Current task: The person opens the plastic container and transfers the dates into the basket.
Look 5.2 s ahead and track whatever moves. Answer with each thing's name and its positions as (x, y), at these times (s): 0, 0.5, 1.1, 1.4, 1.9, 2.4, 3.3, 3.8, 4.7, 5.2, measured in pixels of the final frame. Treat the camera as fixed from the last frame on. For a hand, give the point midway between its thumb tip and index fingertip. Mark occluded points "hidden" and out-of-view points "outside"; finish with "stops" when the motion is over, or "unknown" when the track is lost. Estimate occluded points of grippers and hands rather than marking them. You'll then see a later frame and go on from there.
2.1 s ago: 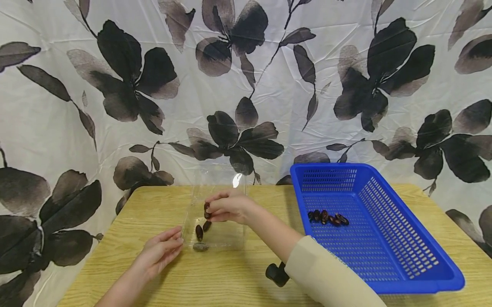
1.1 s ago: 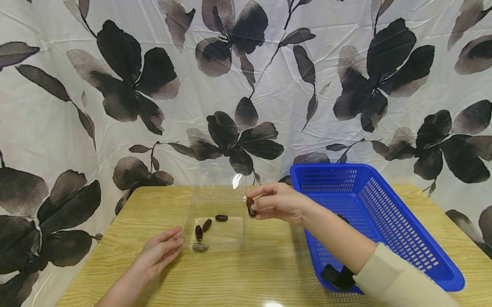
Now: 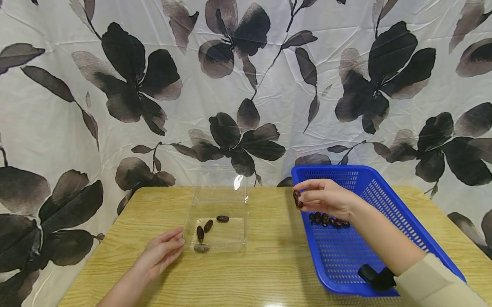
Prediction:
dark brown date: (298, 200) (308, 194) (317, 202) (319, 215) (323, 226) (315, 233) stops
right hand: (288, 194) (300, 188) (309, 197) (309, 210) (311, 222) (306, 214) (275, 175) (236, 192) (200, 237) (196, 243)

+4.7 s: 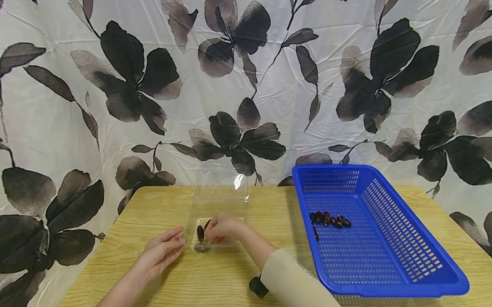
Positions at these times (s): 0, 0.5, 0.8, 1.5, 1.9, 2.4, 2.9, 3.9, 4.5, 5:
dark brown date: (201, 247) (201, 247) (199, 246) (198, 245) (198, 241) (196, 234) (197, 221) (217, 209) (261, 199) (293, 196)
right hand: (200, 237) (197, 243) (193, 242) (187, 242) (188, 238) (187, 229) (189, 216) (209, 203) (252, 193) (285, 190)

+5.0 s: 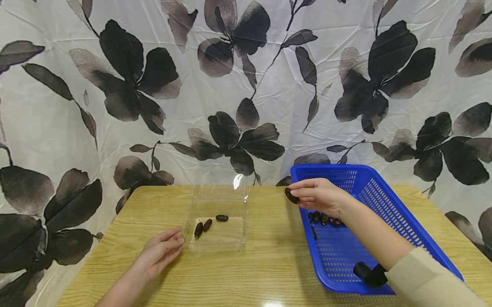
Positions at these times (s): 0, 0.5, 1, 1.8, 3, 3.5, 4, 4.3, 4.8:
dark brown date: (292, 196) (307, 193) (318, 210) (320, 231) stops
right hand: (284, 190) (298, 188) (305, 205) (310, 221) (282, 171) (251, 170) (223, 193) (216, 208) (215, 216)

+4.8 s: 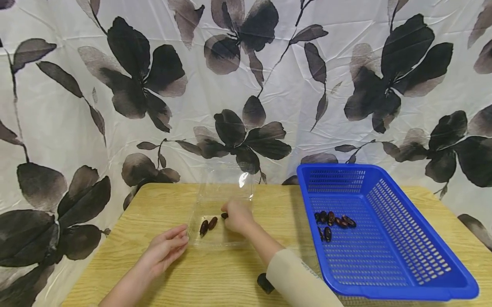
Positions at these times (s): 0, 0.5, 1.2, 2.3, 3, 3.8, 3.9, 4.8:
dark brown date: (225, 216) (225, 218) (225, 222) (217, 209) (240, 192) (276, 187) (280, 187) (316, 197)
right hand: (220, 214) (224, 222) (223, 226) (208, 204) (232, 187) (267, 180) (270, 180) (306, 189)

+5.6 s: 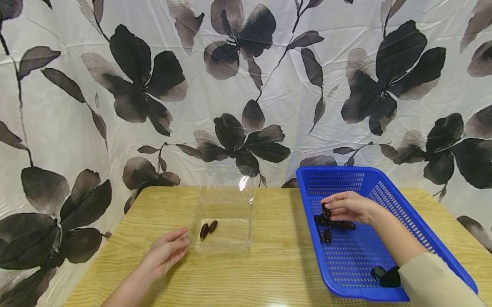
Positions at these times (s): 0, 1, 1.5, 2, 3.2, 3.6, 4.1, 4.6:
dark brown date: (326, 211) (337, 227) (338, 238) stops
right hand: (315, 204) (325, 223) (328, 231) (317, 214) (262, 184) (239, 197) (216, 215) (208, 222)

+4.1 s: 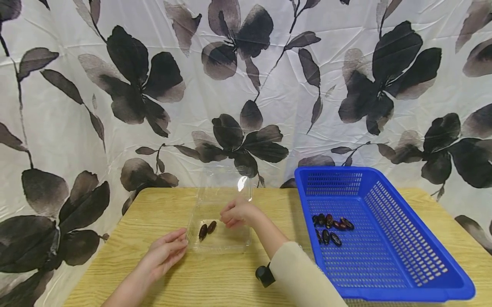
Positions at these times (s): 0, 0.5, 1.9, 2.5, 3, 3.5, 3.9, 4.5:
dark brown date: (211, 227) (211, 227) (213, 240) (208, 234) (202, 222) (208, 211) (225, 210) (248, 210)
right hand: (215, 216) (206, 222) (202, 233) (198, 229) (192, 217) (198, 206) (215, 205) (236, 204)

